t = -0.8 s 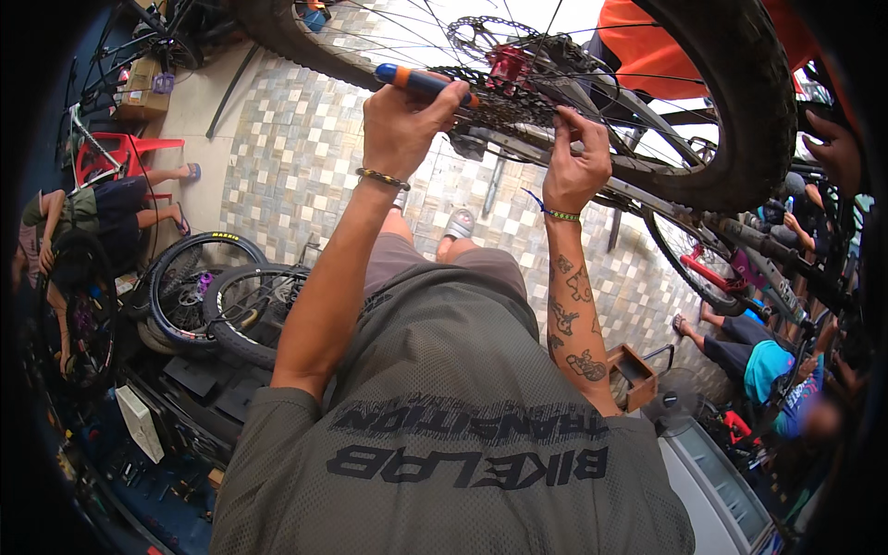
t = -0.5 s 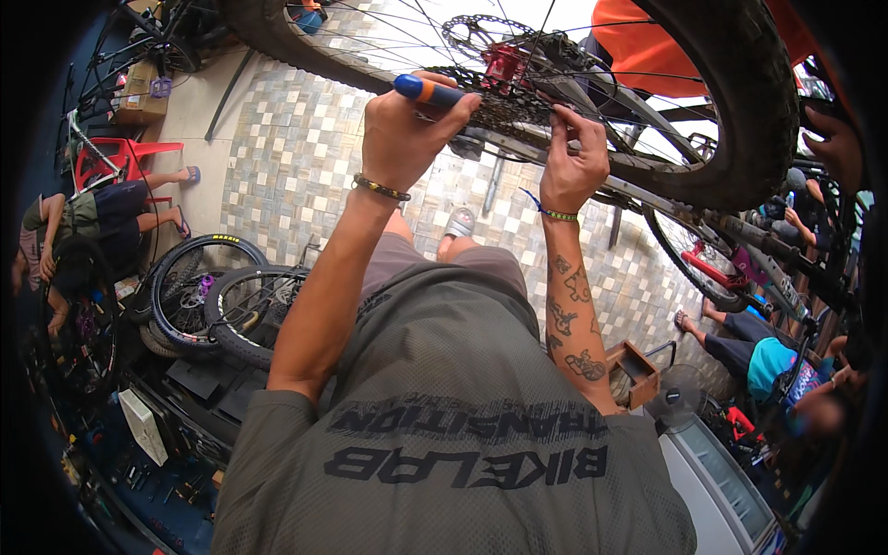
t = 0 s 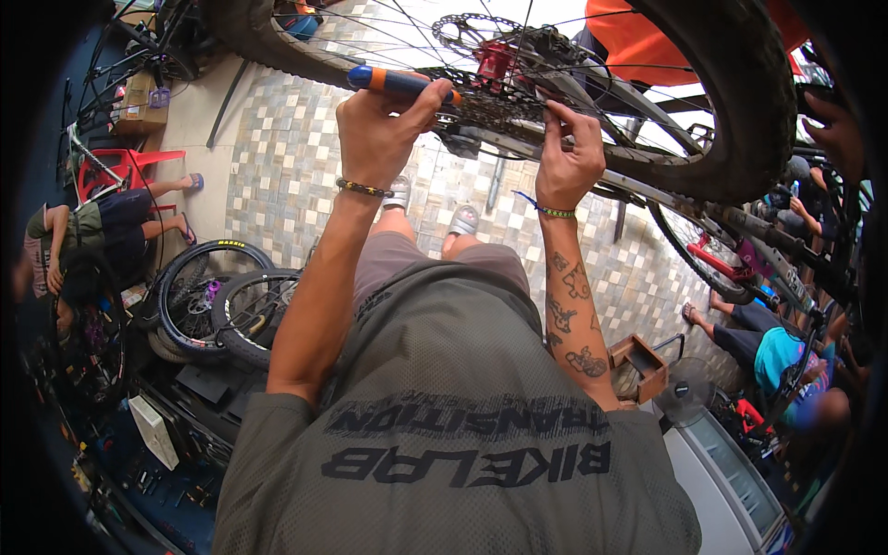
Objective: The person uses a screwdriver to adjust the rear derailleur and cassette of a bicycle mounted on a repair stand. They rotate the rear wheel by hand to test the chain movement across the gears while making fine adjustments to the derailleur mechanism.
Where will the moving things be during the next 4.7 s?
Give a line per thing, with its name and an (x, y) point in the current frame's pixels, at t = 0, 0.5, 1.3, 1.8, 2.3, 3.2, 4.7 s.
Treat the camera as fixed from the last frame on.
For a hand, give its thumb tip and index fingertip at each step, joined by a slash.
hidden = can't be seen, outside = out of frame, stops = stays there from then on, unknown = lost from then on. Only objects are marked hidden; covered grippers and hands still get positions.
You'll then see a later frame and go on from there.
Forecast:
blue and orange screwdriver: (408, 85) (442, 87) (415, 87) (419, 89) (405, 88) (395, 90) (393, 89)
left hand: (442, 87)/(431, 81) (472, 95)/(457, 90) (450, 88)/(443, 83) (454, 91)/(440, 91) (433, 87)/(425, 82) (423, 84)/(416, 82) (411, 83)/(416, 88)
right hand: (549, 113)/(553, 103) (548, 113)/(553, 105) (549, 112)/(552, 104) (548, 113)/(550, 103) (540, 107)/(544, 96) (527, 102)/(541, 99) (529, 102)/(544, 99)

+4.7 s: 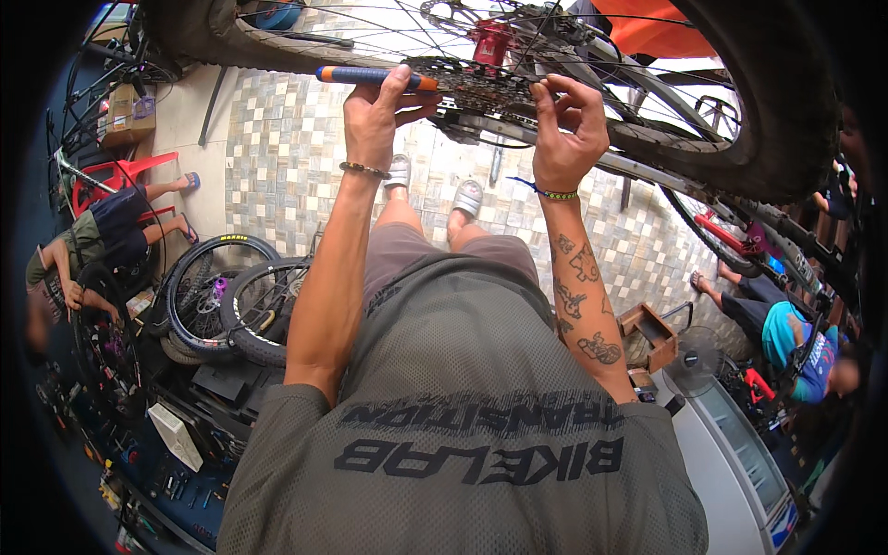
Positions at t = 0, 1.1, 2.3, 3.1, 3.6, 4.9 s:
blue and orange screwdriver: (383, 78) (382, 76) (386, 75) (386, 77) (510, 191) (544, 105)
left hand: (401, 71)/(408, 75) (419, 70)/(406, 66) (421, 69)/(411, 67) (413, 72)/(409, 67) (476, 204)/(488, 172) (465, 127)/(449, 97)
right hand: (532, 85)/(548, 82) (535, 82)/(551, 78) (538, 82)/(554, 76) (542, 81)/(561, 76) (485, 209)/(488, 169) (523, 117)/(522, 92)

